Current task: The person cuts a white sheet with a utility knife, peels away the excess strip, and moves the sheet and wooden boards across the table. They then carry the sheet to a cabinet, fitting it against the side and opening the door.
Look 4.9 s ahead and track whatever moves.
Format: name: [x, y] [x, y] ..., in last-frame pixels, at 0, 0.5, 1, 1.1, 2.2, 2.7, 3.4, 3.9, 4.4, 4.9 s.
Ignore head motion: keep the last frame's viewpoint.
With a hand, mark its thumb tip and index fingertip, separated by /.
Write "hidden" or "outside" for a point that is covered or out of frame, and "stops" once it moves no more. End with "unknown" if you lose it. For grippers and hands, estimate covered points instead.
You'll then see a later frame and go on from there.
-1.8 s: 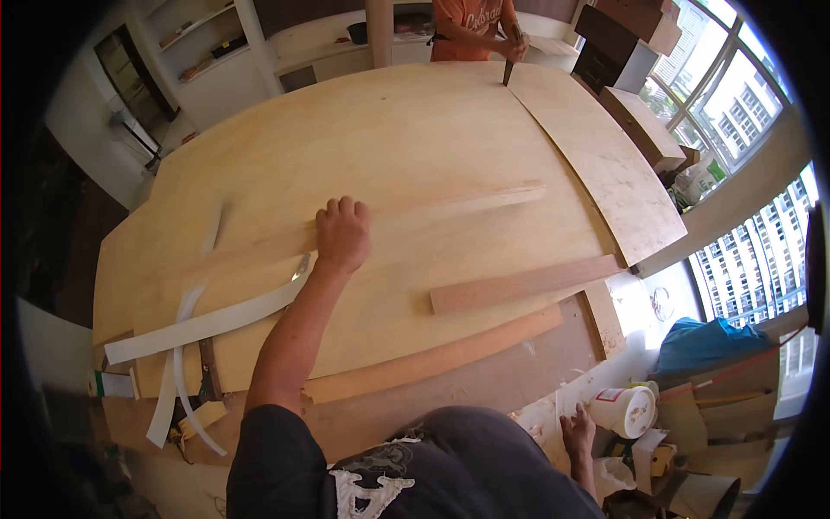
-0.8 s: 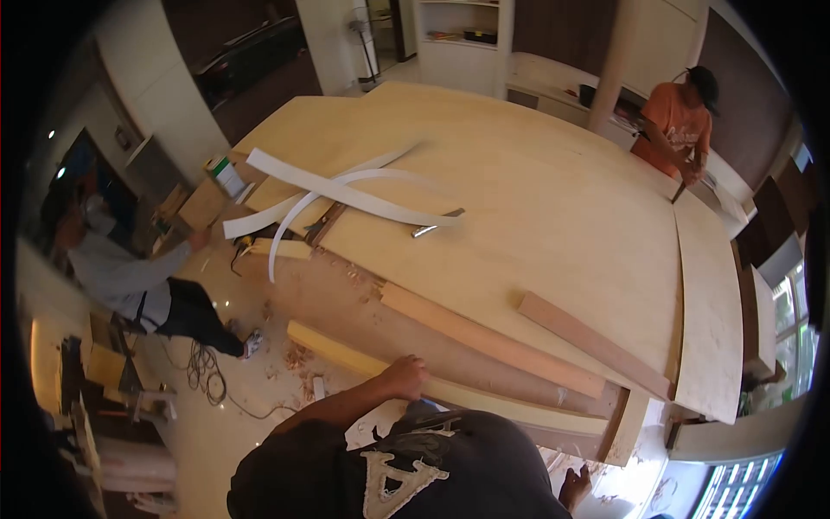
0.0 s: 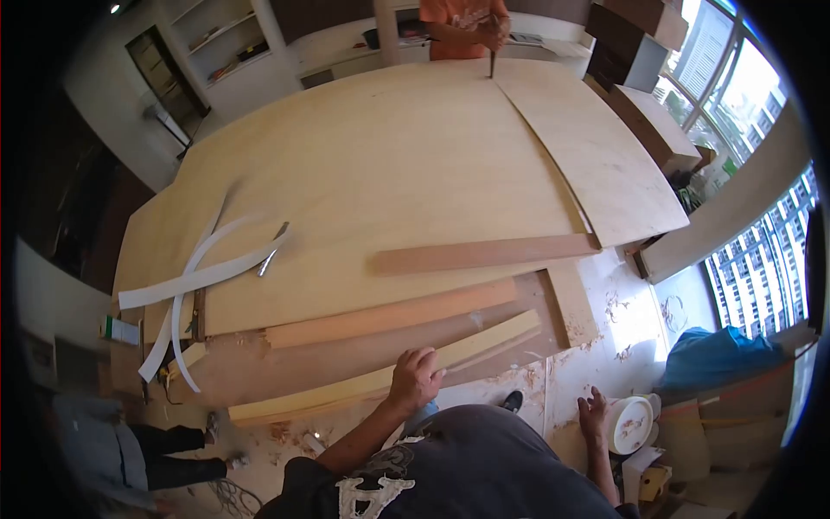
bundle of long pale wooden boards: [393, 378] [412, 368] stops
reddish-brown wooden plank: [486, 253] [486, 253] [487, 252] [480, 258] [453, 282] [434, 279] stops
left hand: [443, 373]/[436, 355] [610, 367]/[604, 357] [599, 265]/[596, 243] [591, 257]/[590, 234] [587, 268]/[582, 252] [629, 245]/[632, 252] [615, 242]/[614, 245] [606, 246]/[606, 249] [579, 257]/[576, 258] [631, 246]/[626, 242]
right hand: [580, 401]/[592, 389] [653, 413]/[660, 403] [693, 315]/[690, 313] [695, 282]/[691, 285] [666, 211]/[656, 213] [660, 221]/[653, 236] [658, 185]/[651, 193] [654, 186]/[646, 196] [651, 191]/[642, 204] [633, 159]/[627, 167]

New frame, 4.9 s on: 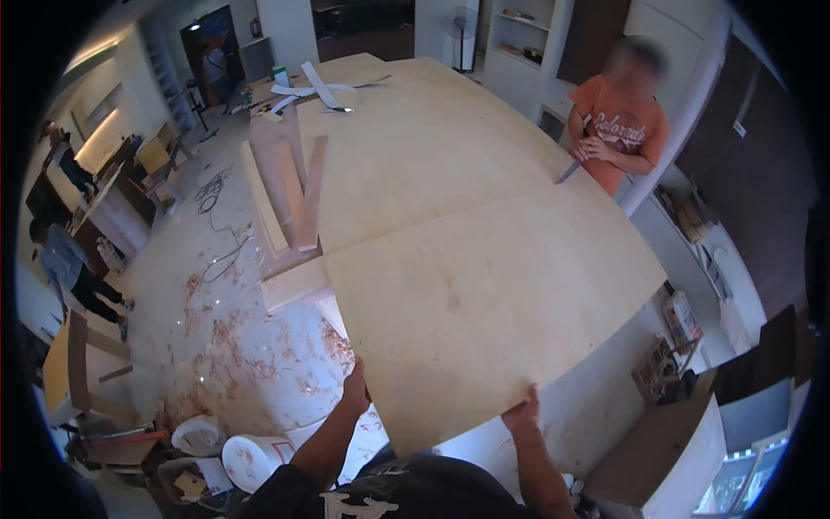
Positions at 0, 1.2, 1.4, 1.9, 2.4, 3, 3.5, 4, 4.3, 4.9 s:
large partly sawn plywood sheet: [428, 169] [428, 169] [428, 169] [428, 169] [491, 154] [474, 138] [454, 130] [452, 128] [451, 125] [461, 119]
left hand: [361, 358]/[376, 363] [419, 372]/[420, 379] [428, 368]/[430, 372] [465, 355]/[464, 364] [450, 346]/[448, 355] [438, 292]/[438, 306] [404, 262]/[397, 285] [424, 278]/[417, 303] [411, 271]/[406, 297] [417, 284]/[405, 313]
right hand: [534, 383]/[515, 376] [593, 350]/[577, 353] [601, 340]/[585, 344] [614, 334]/[608, 328] [591, 351]/[600, 323] [587, 278]/[568, 285] [554, 255]/[535, 258] [574, 243]/[560, 242] [565, 241]/[549, 239] [580, 230]/[567, 230]

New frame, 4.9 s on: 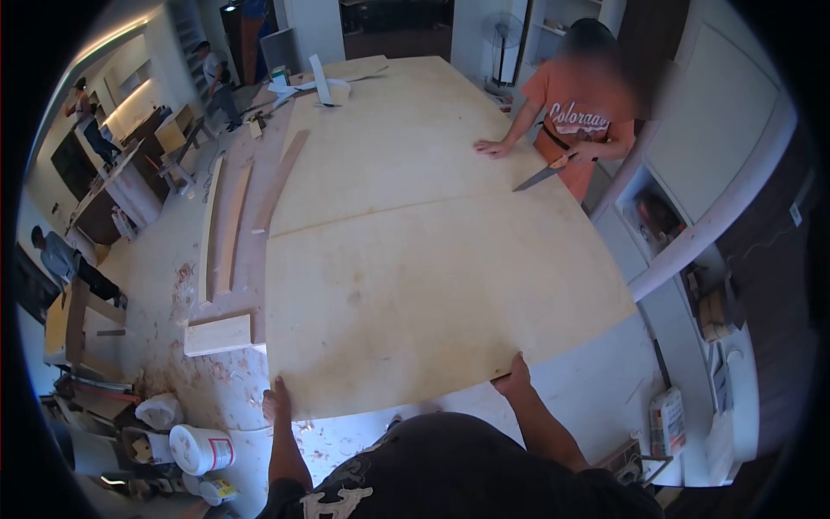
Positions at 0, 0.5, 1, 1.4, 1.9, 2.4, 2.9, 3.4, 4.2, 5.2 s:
left hand: [279, 377]/[271, 396] [278, 379]/[269, 395] [278, 380]/[270, 395] [284, 382]/[273, 395] [307, 461]/[308, 468] [286, 466]/[285, 474] [234, 448]/[236, 455] [198, 469]/[201, 480] [143, 358]/[142, 363] [176, 242]/[176, 248]
right hand: [518, 351]/[501, 345] [519, 352]/[501, 352] [514, 359]/[492, 361] [522, 356]/[501, 352] [436, 404]/[432, 411] [360, 416]/[370, 421] [227, 434]/[240, 435] [155, 350]/[163, 354] [131, 307]/[141, 307] [191, 227]/[205, 215]

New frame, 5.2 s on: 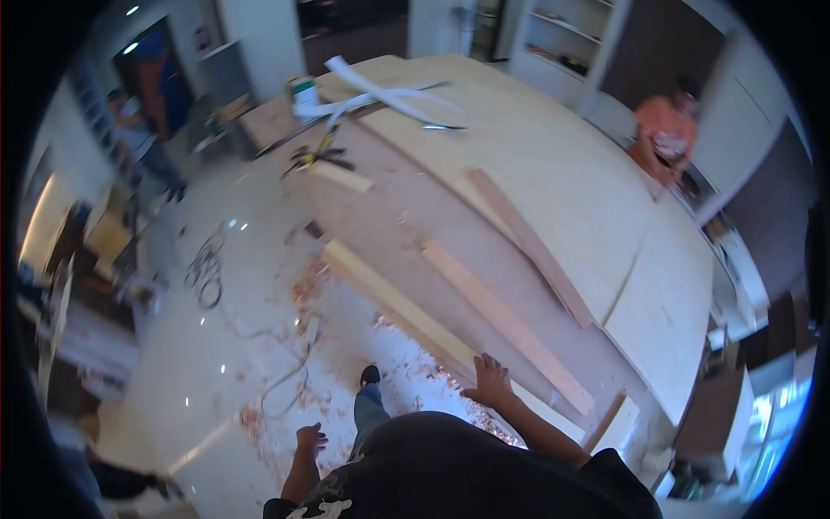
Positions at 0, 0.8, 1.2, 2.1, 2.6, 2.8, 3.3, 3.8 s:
bundle of long pale wooden boards: [438, 337] [451, 336] [453, 334] [450, 353] stops
reddish-brown wooden plank: [532, 244] [532, 244] [532, 244] [532, 244] [533, 250] [530, 253] [549, 256] [556, 243]
large partly sawn plywood sheet: [564, 175] [564, 175] [564, 175] [564, 175] [564, 175] [593, 205] [594, 206] [574, 203]
left hand: [319, 422]/[320, 427] [352, 237]/[339, 230] [364, 234]/[345, 222] [454, 238]/[454, 213] [553, 278]/[576, 257] [558, 282]/[579, 269] [587, 282]/[599, 274] [556, 304]/[566, 281]
right hand: [464, 393]/[479, 357] [467, 366]/[484, 346] [478, 364]/[499, 350] [612, 349]/[599, 357] [626, 342]/[610, 348] [628, 338]/[617, 340] [633, 336]/[627, 335] [612, 370]/[617, 379]

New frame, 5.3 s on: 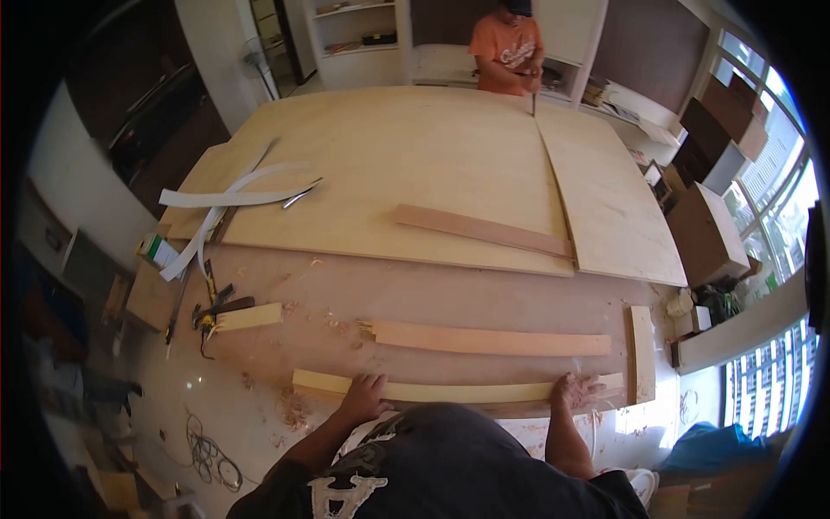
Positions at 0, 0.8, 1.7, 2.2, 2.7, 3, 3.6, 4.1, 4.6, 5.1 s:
bundle of long pale wooden boards: [460, 392] [508, 385] stops
left hand: [391, 407]/[385, 377] [373, 416]/[347, 396] [293, 451]/[290, 453] [286, 505]/[291, 510] [391, 516]/outside [319, 509]/[327, 515] [271, 468]/[268, 468] [339, 415]/[332, 410] [503, 474]/[499, 458] [637, 446]/[633, 436]
right hand: [572, 376]/[597, 375] [580, 366]/[598, 360] [382, 394]/[386, 373] [285, 365]/[279, 348] [251, 408]/[245, 402] unknown

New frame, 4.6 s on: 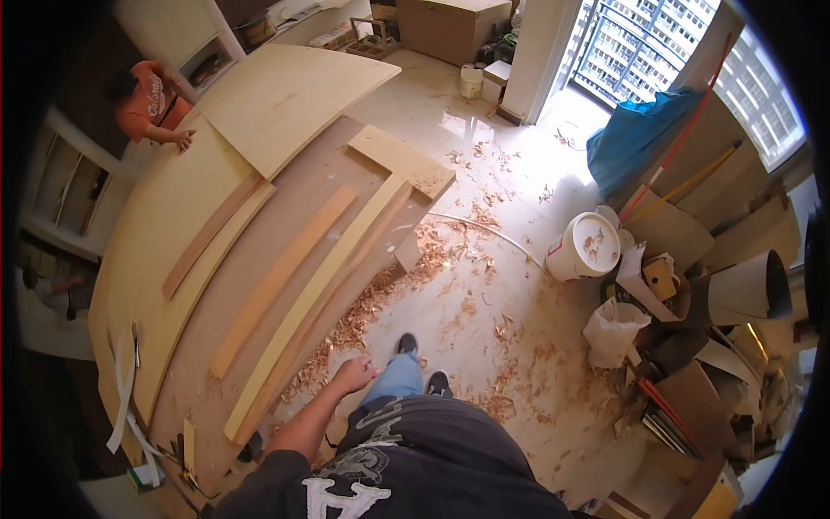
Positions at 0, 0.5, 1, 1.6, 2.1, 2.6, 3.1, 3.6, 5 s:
left hand: [380, 374]/[369, 364] [467, 230]/[462, 223] [486, 145]/[478, 145] [483, 83]/[473, 93] [438, 25]/[433, 32] [392, 16]/[387, 25] [352, 14]/[353, 20] [296, 13]/[296, 20] [246, 36]/[247, 42]

